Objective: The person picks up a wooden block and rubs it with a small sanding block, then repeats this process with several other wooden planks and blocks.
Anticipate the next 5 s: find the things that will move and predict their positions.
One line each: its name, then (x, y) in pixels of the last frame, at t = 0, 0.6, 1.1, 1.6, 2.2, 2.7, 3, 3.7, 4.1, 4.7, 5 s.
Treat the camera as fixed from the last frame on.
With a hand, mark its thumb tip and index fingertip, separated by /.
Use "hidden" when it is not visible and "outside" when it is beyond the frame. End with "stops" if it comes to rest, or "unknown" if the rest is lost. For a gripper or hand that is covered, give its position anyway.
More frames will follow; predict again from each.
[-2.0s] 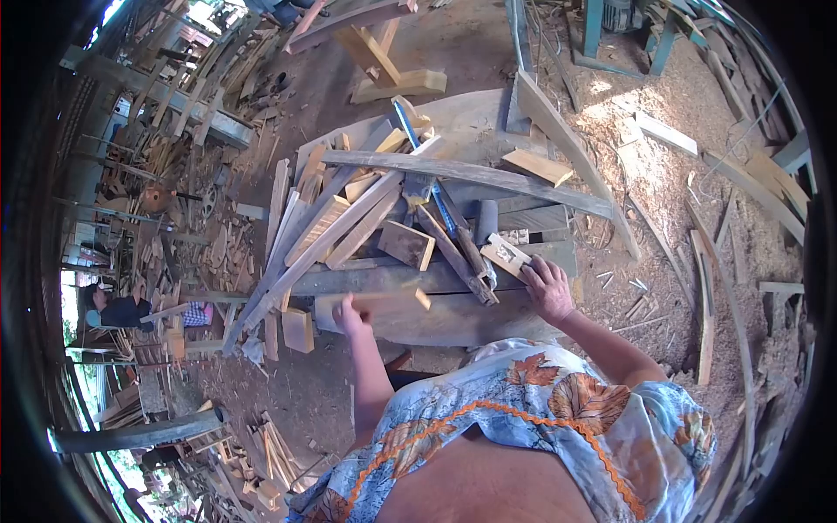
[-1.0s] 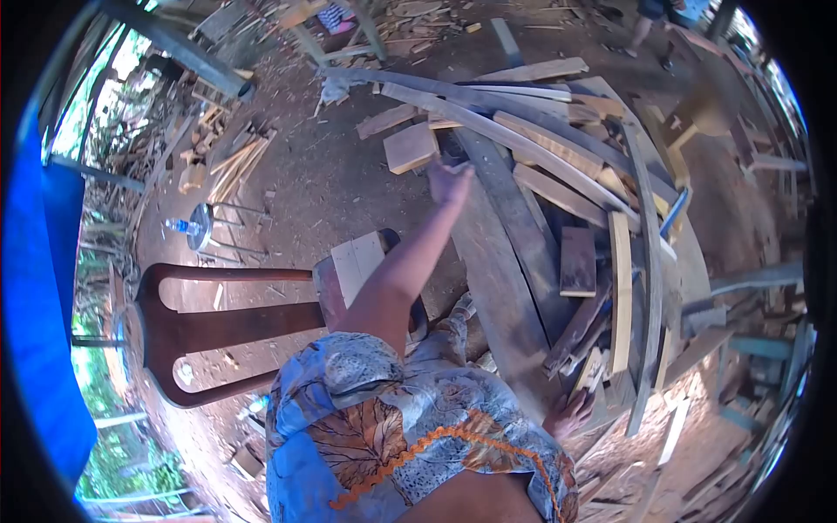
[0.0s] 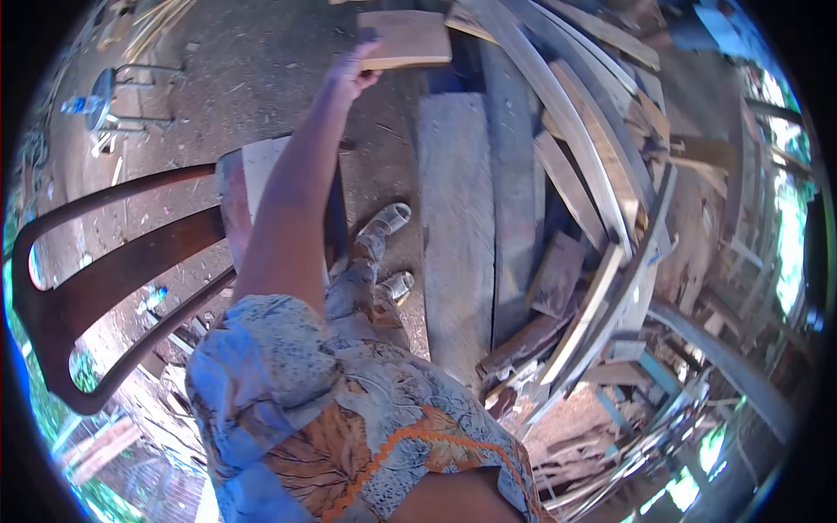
square reddish wooden block: (404, 39) (462, 251) (477, 304) stops
small pale sanding block: (523, 379) (516, 389) (535, 418) (508, 339) (496, 268) (479, 352) (465, 288) (495, 283) (484, 343) (511, 285) (481, 356)
left hand: (376, 40)/(372, 48) (436, 220)/(432, 208) (465, 285)/(464, 262) (508, 357)/(530, 335) (512, 266)/(526, 237) (486, 350)/(502, 325) (478, 273)/(497, 246) (507, 268)/(527, 241) (498, 334)/(518, 307) (526, 276)/(544, 252) (493, 345)/(512, 323)
right hand: (493, 389)/(514, 379) (489, 410)/(509, 398) (496, 432)/(521, 424) (475, 356)/(495, 341) (477, 289)/(505, 268) (458, 361)/(482, 347) (457, 303)/(480, 281) (475, 301)/(505, 282) (468, 351)/(493, 338) (494, 303)/(516, 285) (464, 359)/(489, 346)

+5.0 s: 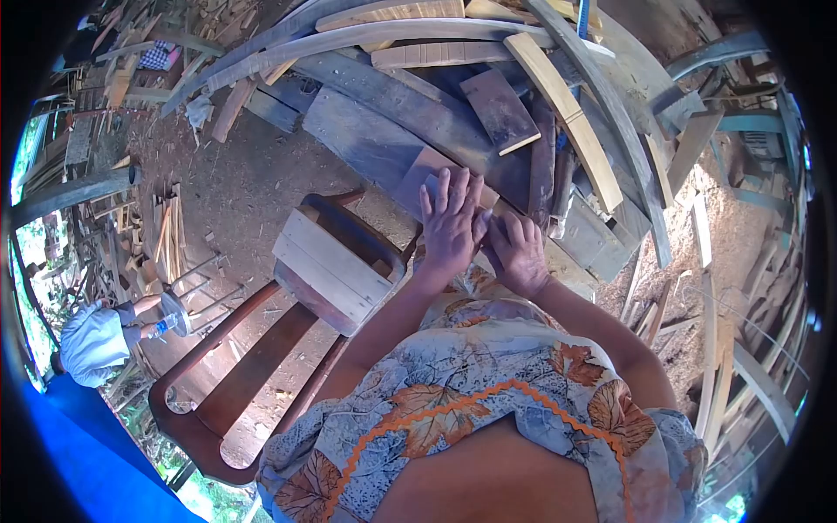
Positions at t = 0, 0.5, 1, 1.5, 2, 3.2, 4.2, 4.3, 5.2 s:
small pale sanding block: (481, 228) (413, 182) (444, 198) (483, 212) (426, 164) (464, 236) (443, 169) (433, 154) (416, 164)
left hand: (486, 210)/(480, 177) (414, 167)/(407, 138) (447, 182)/(439, 151) (485, 195)/(481, 162) (424, 151)/(417, 125) (459, 224)/(449, 194) (447, 161)/(431, 128) (436, 141)/(420, 112) (414, 155)/(399, 128)
right hand: (485, 245)/(487, 215) (426, 206)/(420, 174) (454, 220)/(451, 188) (486, 232)/(489, 204) (436, 187)/(430, 154) (467, 251)/(466, 225) (440, 190)/(445, 157) (429, 175)/(435, 142) (418, 182)/(421, 149)

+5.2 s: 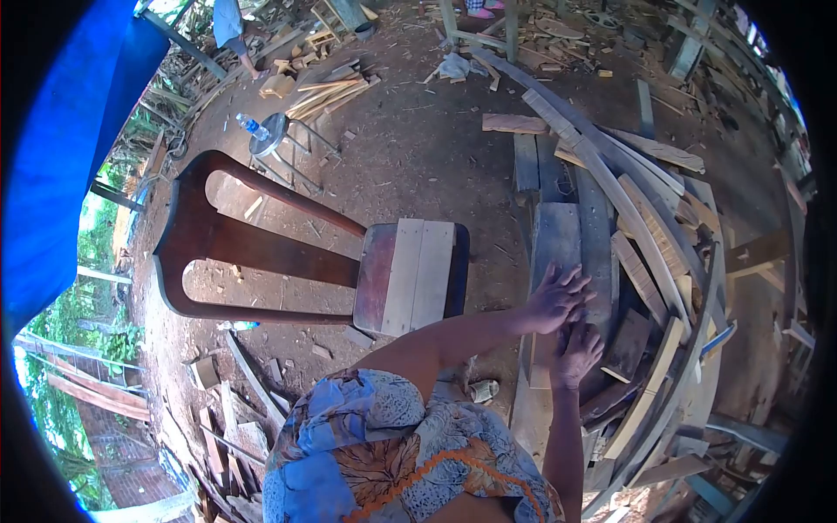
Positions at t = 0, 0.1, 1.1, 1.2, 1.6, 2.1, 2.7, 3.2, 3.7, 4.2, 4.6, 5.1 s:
small pale sanding block: (573, 322) (570, 329) (550, 380) (546, 388) (566, 322) (546, 386) (565, 377) (573, 325) (537, 385) (553, 341) (561, 380) (568, 380)
left hand: (577, 315)/(590, 293) (576, 323)/(589, 300) (559, 377)/(578, 351) (553, 389)/(574, 363) (569, 317)/(582, 293) (552, 388)/(572, 360) (574, 370)/(591, 345) (575, 319)/(590, 295) (544, 381)/(565, 358) (563, 332)/(576, 307) (567, 375)/(590, 353) (576, 370)/(595, 352)
right hand: (563, 331)/(585, 319) (561, 339)/(584, 327) (537, 390)/(561, 378) (533, 399)/(556, 389) (553, 338)/(575, 320) (533, 396)/(555, 387) (556, 382)/(578, 373) (562, 335)/(581, 321) (529, 393)/(548, 385) (544, 355)/(564, 337) (551, 391)/(569, 379) (558, 392)/(579, 379)

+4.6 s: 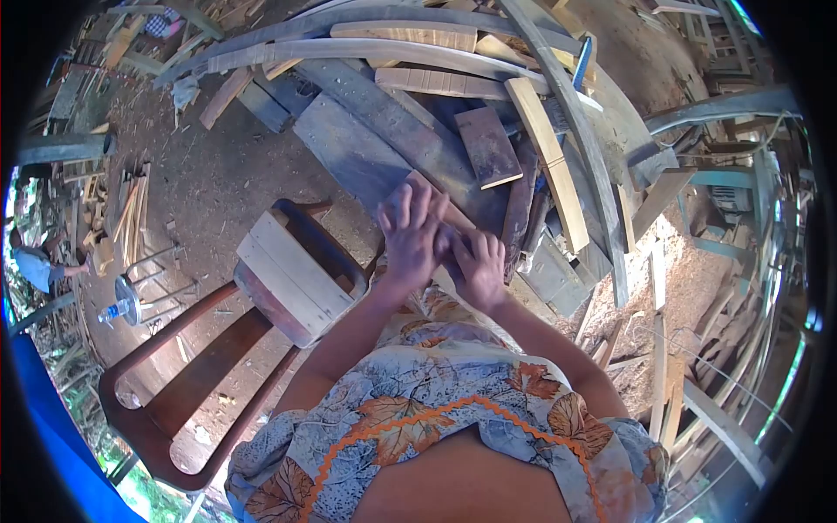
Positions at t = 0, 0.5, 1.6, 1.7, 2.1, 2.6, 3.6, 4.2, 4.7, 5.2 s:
small pale sanding block: (446, 243) (451, 236) (433, 250) (408, 226) (415, 246) (399, 189) (439, 208) (407, 198) (427, 249) (434, 233)
left hand: (446, 233)/(445, 196) (450, 221)/(450, 188) (434, 240)/(427, 207) (409, 214)/(400, 185) (416, 235)/(405, 203) (398, 174)/(391, 146) (438, 196)/(437, 164) (409, 185)/(404, 154) (429, 236)/(424, 203) (434, 221)/(431, 187)
right hand: (449, 259)/(452, 234) (455, 256)/(460, 227) (443, 275)/(437, 247) (419, 250)/(412, 224) (422, 268)/(419, 243) (406, 212)/(406, 182) (444, 229)/(447, 202) (416, 218)/(415, 187) (430, 263)/(433, 238) (437, 252)/(441, 224)

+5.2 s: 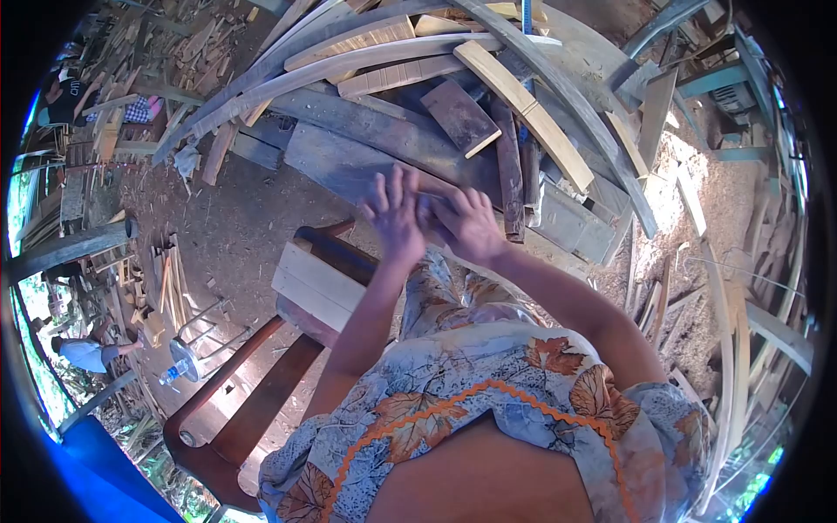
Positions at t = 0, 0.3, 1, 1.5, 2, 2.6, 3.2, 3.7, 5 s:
small pale sanding block: (429, 212) (441, 212) (459, 222) (404, 190) (415, 201) (446, 233) (433, 198) (537, 222) (535, 208)
left hand: (427, 202)/(413, 170) (439, 200)/(429, 166) (456, 210)/(446, 179) (404, 175)/(390, 149) (415, 189)/(400, 162) (444, 224)/(431, 191) (394, 181)/(367, 157) (421, 158)/(379, 160) (388, 163)/(392, 160)
right hand: (437, 229)/(431, 201) (450, 227)/(446, 199) (464, 237)/(462, 209) (415, 205)/(406, 177) (425, 219)/(418, 190) (455, 249)/(451, 224) (457, 228)/(452, 197) (548, 267)/(557, 242) (552, 253)/(556, 226)

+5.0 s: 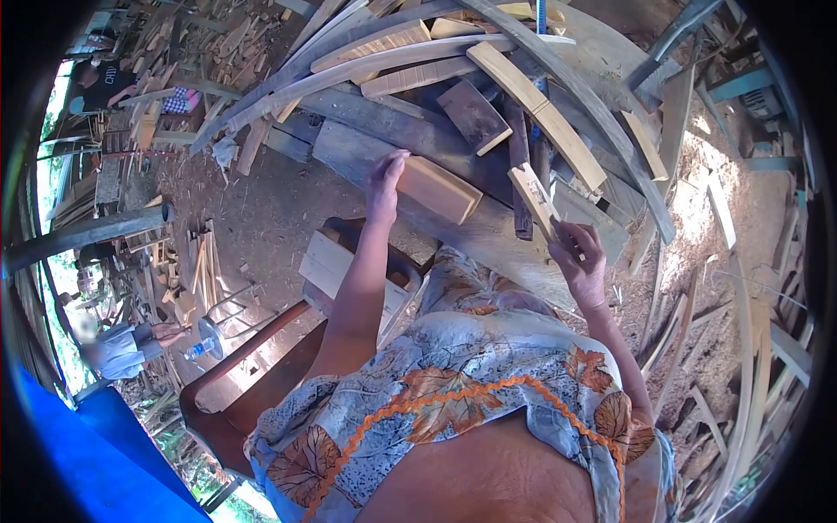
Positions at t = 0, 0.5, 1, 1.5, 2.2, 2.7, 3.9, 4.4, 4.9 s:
square reddish wooden block: (435, 188) (422, 218) (429, 201) stops
small pale sanding block: (538, 204) (498, 202) (435, 183) (427, 188) (417, 172) (454, 219) (424, 199) (416, 160) (463, 202)
left hand: (400, 159)/(406, 156) (384, 210)/(389, 205) (390, 185)/(409, 183) (420, 185)/(377, 167) (422, 165)/(412, 143) (460, 215)/(451, 187) (427, 186)/(415, 157) (420, 144)/(411, 119) (469, 191)/(463, 160)
right hand: (553, 250)/(559, 223) (519, 244)/(526, 218) (464, 215)/(461, 188) (452, 211)/(442, 183) (419, 188)/(418, 166) (453, 240)/(461, 217) (432, 219)/(428, 192) (420, 177)/(421, 158) (469, 224)/(470, 200)

